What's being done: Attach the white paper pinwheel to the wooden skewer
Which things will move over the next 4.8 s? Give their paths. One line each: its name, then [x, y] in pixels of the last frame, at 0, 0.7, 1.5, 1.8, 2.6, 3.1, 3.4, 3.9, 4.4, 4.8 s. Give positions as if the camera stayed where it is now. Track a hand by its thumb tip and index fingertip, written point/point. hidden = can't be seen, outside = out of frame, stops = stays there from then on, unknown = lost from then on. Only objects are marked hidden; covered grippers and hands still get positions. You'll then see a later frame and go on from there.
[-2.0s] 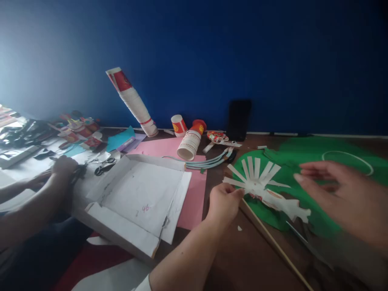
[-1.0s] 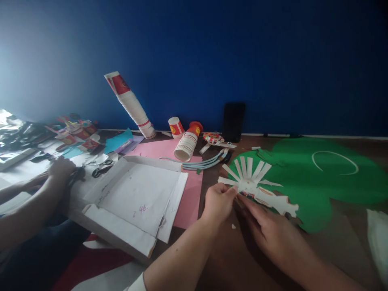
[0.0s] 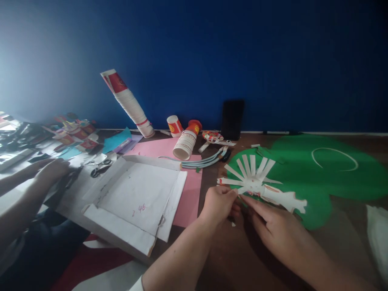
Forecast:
white paper pinwheel figure: [259, 188] [262, 194] [261, 201] [264, 202] [251, 190] [251, 182] [257, 172] [263, 171] [261, 173] [260, 173]
wooden skewer: [242, 201] [264, 239] [250, 243] [253, 245] [252, 240] [248, 233] [257, 228] [261, 223] stops
left hand: [238, 189]/[239, 198] [237, 190]/[233, 198] [238, 189]/[231, 196] [239, 191]/[237, 199] [230, 182]/[227, 192] [226, 176]/[220, 188] [233, 169]/[227, 179] [238, 171]/[237, 175] [242, 172]/[234, 180] [244, 174]/[232, 184]
right hand: [252, 208]/[237, 193] [250, 211]/[241, 213] [236, 225]/[230, 215] [237, 223]/[233, 212] [243, 200]/[232, 192] [243, 184]/[233, 180] [246, 172]/[239, 171] [251, 172]/[249, 170] [251, 174]/[248, 172] [249, 175]/[243, 169]

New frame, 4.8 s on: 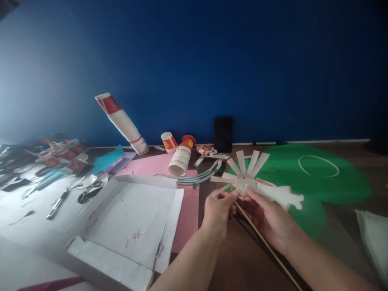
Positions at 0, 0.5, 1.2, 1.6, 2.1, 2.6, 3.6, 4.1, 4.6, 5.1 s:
right hand: [245, 189]/[238, 183] [244, 191]/[236, 184] [235, 201]/[231, 189] [238, 201]/[237, 195] [238, 200]/[235, 193] [245, 187]/[239, 180] [243, 188]/[237, 180] [242, 190]/[238, 180] [242, 191]/[240, 181] [241, 192]/[237, 186]

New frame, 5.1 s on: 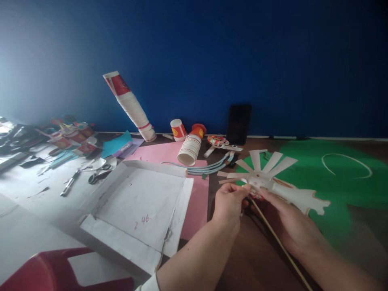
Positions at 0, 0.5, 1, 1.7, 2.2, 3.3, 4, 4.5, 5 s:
white paper pinwheel figure: [269, 185] [269, 185] [270, 184] [265, 183] [261, 180] [258, 181] [262, 179] stops
wooden skewer: [276, 238] [277, 239] [283, 241] [276, 240] [281, 236] [264, 204] [266, 212] [264, 210] [264, 209]
left hand: [253, 180]/[239, 191] [253, 180]/[240, 190] [253, 181]/[246, 191] [248, 177]/[240, 188] [232, 172]/[233, 180] [255, 198]/[253, 199] [258, 208]/[265, 209] [255, 211]/[266, 204] [256, 205]/[262, 209]

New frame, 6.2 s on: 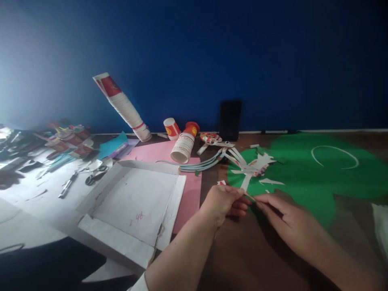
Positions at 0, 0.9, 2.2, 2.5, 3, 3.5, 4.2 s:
wooden skewer: [253, 200] [284, 222] [271, 215] [271, 216] [270, 214] [268, 210] [268, 215]
left hand: [245, 189]/[248, 196] [238, 184]/[239, 190] [235, 181]/[235, 189] [236, 181]/[235, 191] [233, 175]/[236, 188] [238, 182]/[241, 182] [237, 183]/[238, 186]
right hand: [258, 204]/[252, 202] [259, 188]/[253, 188] [240, 182]/[235, 174] [238, 185]/[234, 171] [238, 184]/[235, 169] [240, 183]/[238, 170] [237, 185]/[233, 178]

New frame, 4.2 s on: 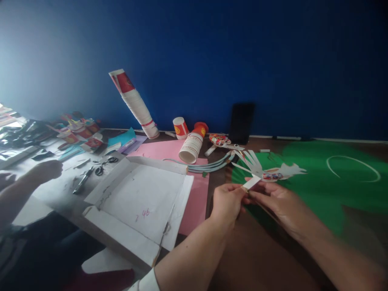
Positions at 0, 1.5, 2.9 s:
left hand: [246, 188]/[247, 190] [244, 185]/[246, 189] [247, 180]/[239, 189]

